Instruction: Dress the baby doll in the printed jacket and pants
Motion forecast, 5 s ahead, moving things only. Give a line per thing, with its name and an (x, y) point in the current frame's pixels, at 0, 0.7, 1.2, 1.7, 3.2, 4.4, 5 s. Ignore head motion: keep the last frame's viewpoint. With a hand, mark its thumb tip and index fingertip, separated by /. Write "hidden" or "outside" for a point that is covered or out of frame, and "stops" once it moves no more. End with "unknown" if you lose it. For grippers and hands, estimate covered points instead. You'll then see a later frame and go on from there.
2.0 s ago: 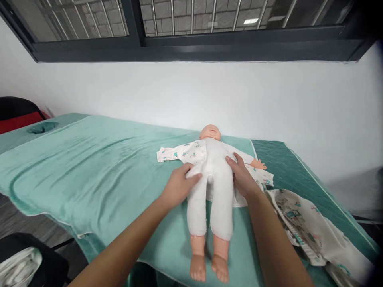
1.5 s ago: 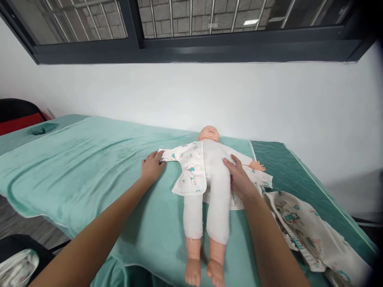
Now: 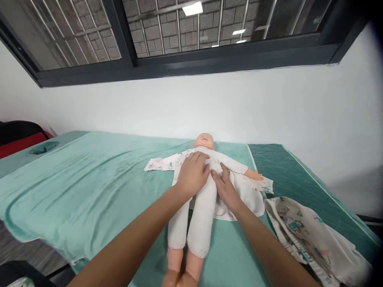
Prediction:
baby doll with white cloth body: (197, 185) (195, 177) (192, 179) (190, 181) (193, 192) stops
white printed baby jacket: (206, 174) (206, 174) (225, 189) (226, 183) (205, 172) (196, 173) (195, 180)
left hand: (206, 164)/(210, 160) (233, 169)/(240, 164) (229, 160)/(236, 157) (229, 163)/(233, 162) (199, 151)/(202, 151) (175, 202)/(178, 198) (161, 204)/(162, 207)
right hand: (212, 171)/(219, 161) (239, 177)/(234, 179) (243, 175)/(252, 179) (268, 165)/(266, 166) (239, 197)/(219, 175) (220, 206)/(219, 200) (233, 218)/(231, 207)

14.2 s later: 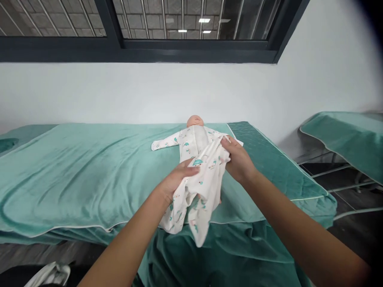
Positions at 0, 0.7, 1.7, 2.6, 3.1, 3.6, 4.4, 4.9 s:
white printed baby pants: (200, 187) (212, 190) (215, 202) (217, 192) (215, 180) (222, 183) (210, 167) (206, 170)
left hand: (202, 172)/(208, 162) (216, 174)/(219, 170) (214, 185)/(211, 186) (222, 178)/(220, 178) (216, 164)/(216, 162) (217, 172)/(218, 160) (200, 145)/(204, 137) (195, 155)/(192, 148)
right hand: (220, 138)/(220, 142) (220, 150)/(213, 149) (222, 190)/(214, 189) (228, 174)/(226, 177) (226, 162)/(221, 162) (230, 161)/(223, 163) (221, 166)/(220, 157) (219, 163)/(218, 159)

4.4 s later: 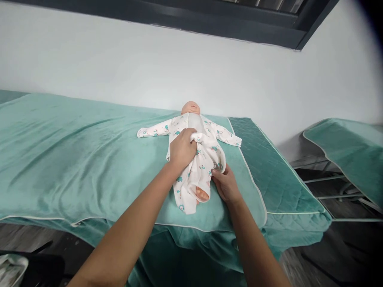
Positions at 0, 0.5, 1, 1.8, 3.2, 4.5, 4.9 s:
white printed baby pants: (199, 169) (194, 172) (193, 170) (192, 170) (195, 168) (206, 192) (203, 191)
left hand: (192, 141)/(197, 132) (184, 151)/(182, 143) (175, 151)/(176, 143) (183, 155)/(182, 145) (185, 157)/(184, 151) (193, 202)/(191, 203) (191, 195)/(192, 207)
right hand: (213, 169)/(213, 157) (211, 164)/(210, 160) (213, 152)/(212, 148) (188, 148)/(187, 148) (186, 149)/(186, 147) (197, 173)/(192, 174) (195, 175)/(191, 172)

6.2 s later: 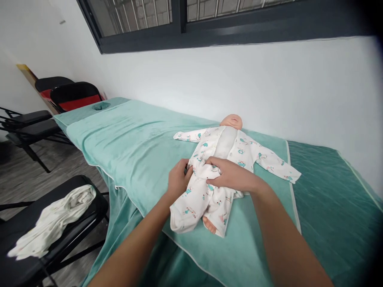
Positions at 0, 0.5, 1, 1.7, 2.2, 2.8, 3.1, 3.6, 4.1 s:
white printed baby pants: (202, 195) (206, 189) (204, 191) (205, 190) (206, 190) (209, 187) (208, 191) stops
left hand: (192, 166)/(191, 165) (196, 194)/(192, 194) (183, 172)/(181, 178) (198, 217)/(192, 195) (193, 203)/(188, 184) (185, 196)/(187, 182) (187, 155)/(187, 153) (201, 142)/(199, 146) (176, 144)/(176, 141)
right hand: (210, 179)/(205, 172) (212, 171)/(211, 167) (202, 184)/(201, 166) (211, 175)/(208, 171) (205, 183)/(205, 171) (218, 167)/(217, 158) (241, 151)/(249, 156) (236, 153)/(243, 160) unknown

